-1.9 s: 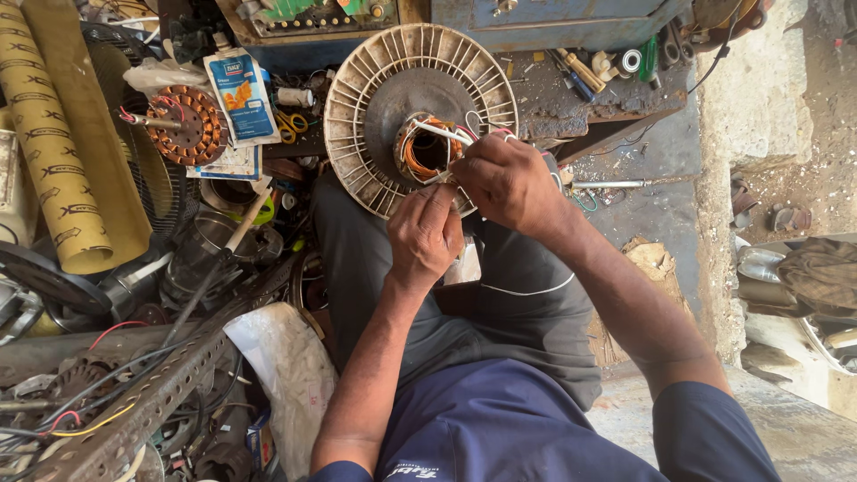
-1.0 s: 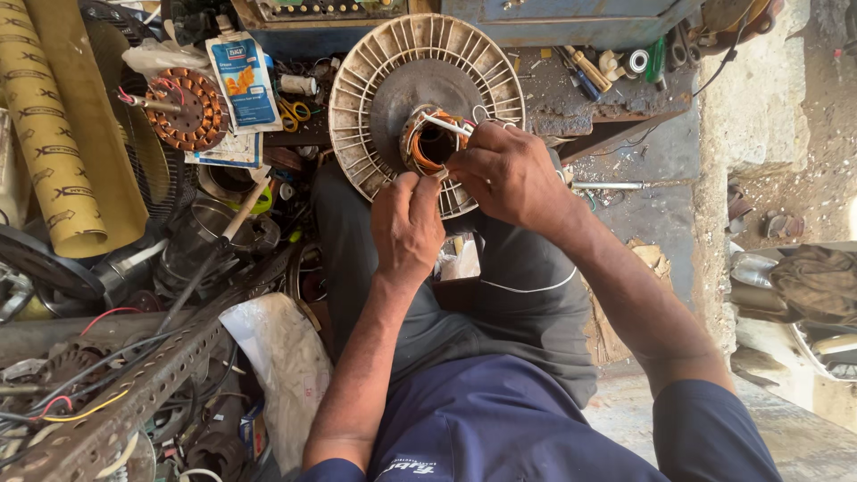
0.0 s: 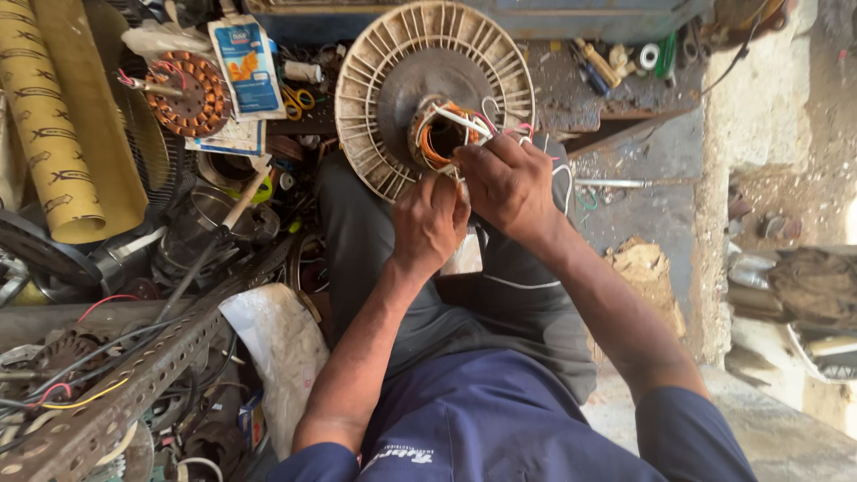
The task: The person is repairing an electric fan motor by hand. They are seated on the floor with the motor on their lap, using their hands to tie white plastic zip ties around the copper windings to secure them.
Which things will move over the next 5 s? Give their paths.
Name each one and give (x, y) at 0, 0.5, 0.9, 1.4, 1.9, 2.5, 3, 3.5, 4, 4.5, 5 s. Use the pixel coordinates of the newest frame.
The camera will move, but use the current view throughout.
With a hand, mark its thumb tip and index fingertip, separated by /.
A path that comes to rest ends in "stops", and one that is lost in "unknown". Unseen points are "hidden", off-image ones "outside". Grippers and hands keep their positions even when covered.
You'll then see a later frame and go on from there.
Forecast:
white binding string: (525, 285) (568, 216) (570, 214) (569, 220) (569, 215) (571, 216) (462, 225) (454, 230) (406, 202) (398, 198) (400, 198)
left hand: (463, 189)/(453, 190) (455, 191)/(451, 188) (456, 179)/(450, 173) (461, 171)/(466, 152) (461, 167)/(461, 156) (451, 170)/(454, 164) (446, 200)/(442, 200) (404, 226)/(410, 217) (342, 171)/(340, 162) (362, 161)/(356, 140) (389, 150)/(387, 147)
right hand: (466, 162)/(459, 154) (466, 180)/(461, 172) (463, 183)/(465, 172) (472, 177)/(472, 174) (468, 182)/(472, 175) (470, 183)/(466, 183) (500, 261)/(503, 263) (517, 244)/(511, 242) (525, 218)/(527, 220) (503, 199)/(501, 203) (499, 171)/(495, 176)

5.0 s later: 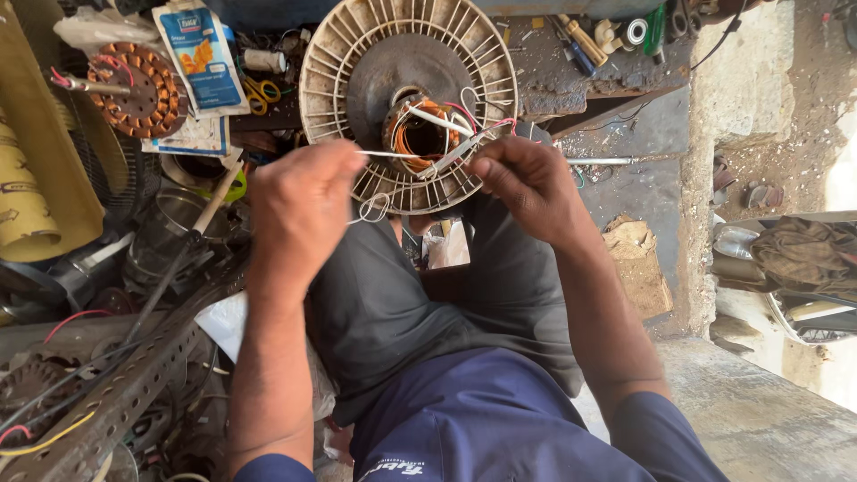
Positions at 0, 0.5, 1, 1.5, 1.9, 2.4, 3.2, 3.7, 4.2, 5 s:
white binding string: (374, 201) (315, 206) (302, 198) (307, 186) (308, 193) (309, 194) (307, 196) (310, 194) stops
left hand: (359, 151)/(356, 148) (450, 179)/(452, 154) (415, 172)/(422, 148) (390, 163)/(385, 161) (385, 151)/(379, 136) stops
right hand: (478, 167)/(474, 171) (455, 173)/(457, 176) (463, 169)/(462, 175) (472, 173)/(472, 172) (471, 183)/(472, 178) (469, 184)/(471, 181) (468, 181)/(469, 174) (469, 183)/(472, 184) (468, 182)/(469, 181) (474, 184)/(474, 171)

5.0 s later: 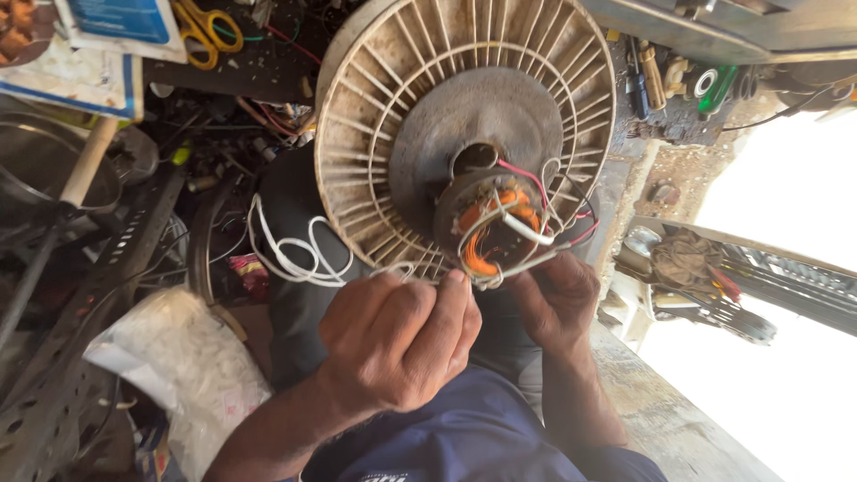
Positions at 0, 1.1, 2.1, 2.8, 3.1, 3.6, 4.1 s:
motor stator with copper windings and lead wires: (490, 225) (492, 228) (496, 229) (513, 242) (527, 250) (555, 272) (512, 238)
white binding string: (297, 256) (297, 253) (310, 253) (321, 293) (354, 318) (423, 356) (454, 379)
left hand: (461, 284)/(457, 273) (464, 285)/(460, 273) (468, 298)/(469, 293) (500, 301)/(491, 310) (510, 291)/(503, 309) (531, 359)/(536, 360) (549, 340)/(537, 334)
right hand: (512, 265)/(514, 246) (511, 269)/(515, 243) (510, 268)/(512, 250) (519, 297)/(526, 288) (536, 308)/(543, 295) (544, 354)/(548, 341) (552, 306)/(529, 265)

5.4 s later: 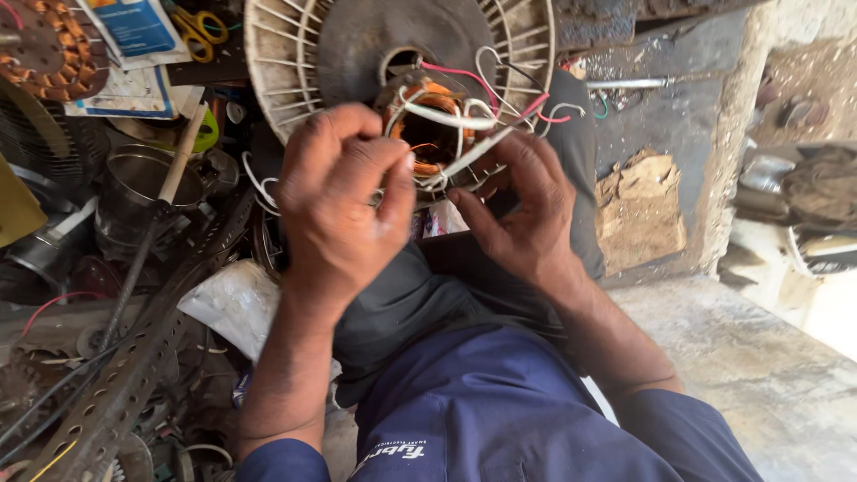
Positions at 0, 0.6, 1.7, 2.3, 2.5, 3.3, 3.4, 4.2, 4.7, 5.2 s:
motor stator with copper windings and lead wires: (426, 131) (418, 127) (449, 146) (446, 147) (447, 145) (442, 140) (437, 133) (444, 120) (436, 140) (439, 145)
white binding string: (264, 189) (263, 192) (272, 172) (271, 174) (270, 174) (269, 184) (269, 187) (279, 197) (407, 187) (417, 183)
left hand: (406, 159)/(396, 146) (410, 167)/(401, 163) (428, 173)/(412, 178) (435, 167)/(414, 177) (435, 171)/(415, 181) (437, 172)/(415, 183) (433, 150)/(413, 167) (455, 150)/(432, 139) (416, 215)/(400, 214) (418, 217)/(411, 223)
right hand: (455, 195)/(487, 124) (420, 186)/(484, 58) (417, 196)/(499, 130) (414, 196)/(505, 130) (418, 193)/(510, 132) (415, 192)/(501, 110) (416, 192)/(497, 100) (470, 164)/(486, 154) (608, 199)/(621, 194) (485, 181)/(494, 169)

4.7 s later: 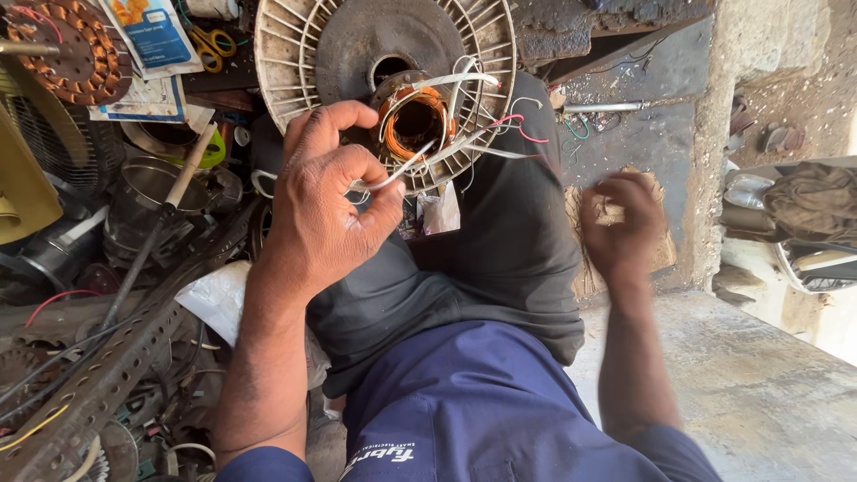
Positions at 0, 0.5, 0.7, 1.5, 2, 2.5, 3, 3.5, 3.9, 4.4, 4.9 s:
motor stator with copper windings and lead wires: (412, 120) (415, 126) (415, 126) (413, 130) (420, 137) (401, 103) (406, 104) (397, 96) (392, 112) stops
white binding string: (392, 175) (399, 168) (501, 158) (429, 197) (526, 201) (487, 210) (463, 191) (460, 194) (475, 271) (383, 171) (392, 231)
left hand: (396, 189)/(380, 186) (397, 190)/(391, 197) (392, 200)/(393, 186) (408, 201)/(412, 142) (436, 176)/(416, 163) (408, 166)/(387, 147) (429, 151)/(417, 140) (424, 141)/(412, 132) (461, 274)/(471, 241) (458, 261)/(460, 211) (362, 228)/(363, 222)
right hand: (585, 194)/(595, 189) (466, 175)/(473, 161) (573, 180)/(584, 169) (464, 175)/(467, 159) (675, 223)/(660, 241) (543, 228)/(543, 210) (491, 232)/(480, 223) (493, 242)/(483, 232) (511, 284)/(502, 269) (457, 256)/(456, 247) (440, 246)/(432, 235)

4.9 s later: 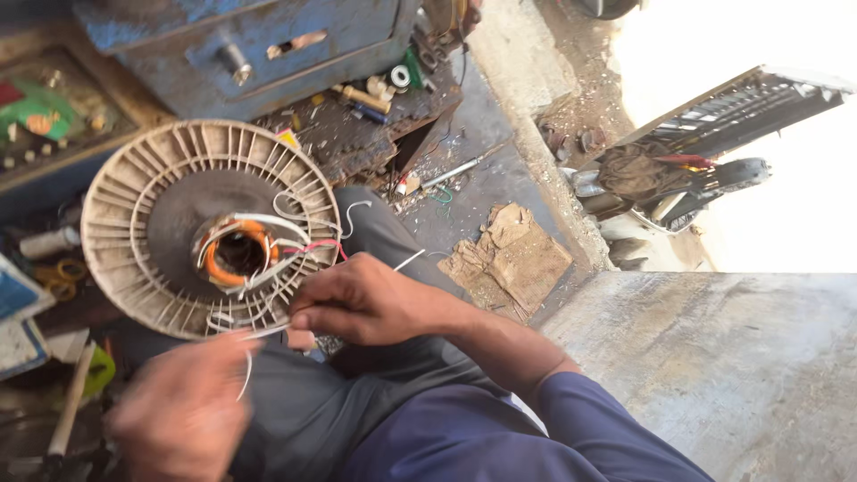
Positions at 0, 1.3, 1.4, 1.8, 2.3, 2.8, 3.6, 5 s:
motor stator with copper windings and lead wires: (236, 252) (236, 252) (236, 252) (236, 252) (225, 244) (220, 246) (230, 230) (247, 254)
white binding string: (265, 332) (136, 345) (133, 342) (133, 333) (119, 333) (123, 334) (126, 331) (217, 321)
left hand: (243, 342)/(239, 336) (279, 327)/(262, 295) (270, 310)/(262, 286) (231, 319)/(222, 303) (204, 300)/(192, 274) (214, 298)/(197, 270) (244, 264)/(229, 268) (233, 321)/(192, 300)
right hand: (305, 325)/(300, 320) (303, 302)/(303, 297) (299, 302)/(300, 294) (302, 282)/(300, 287) (299, 284)/(303, 284) (302, 295)/(306, 294) (307, 265)/(313, 254) (310, 283)/(312, 268)

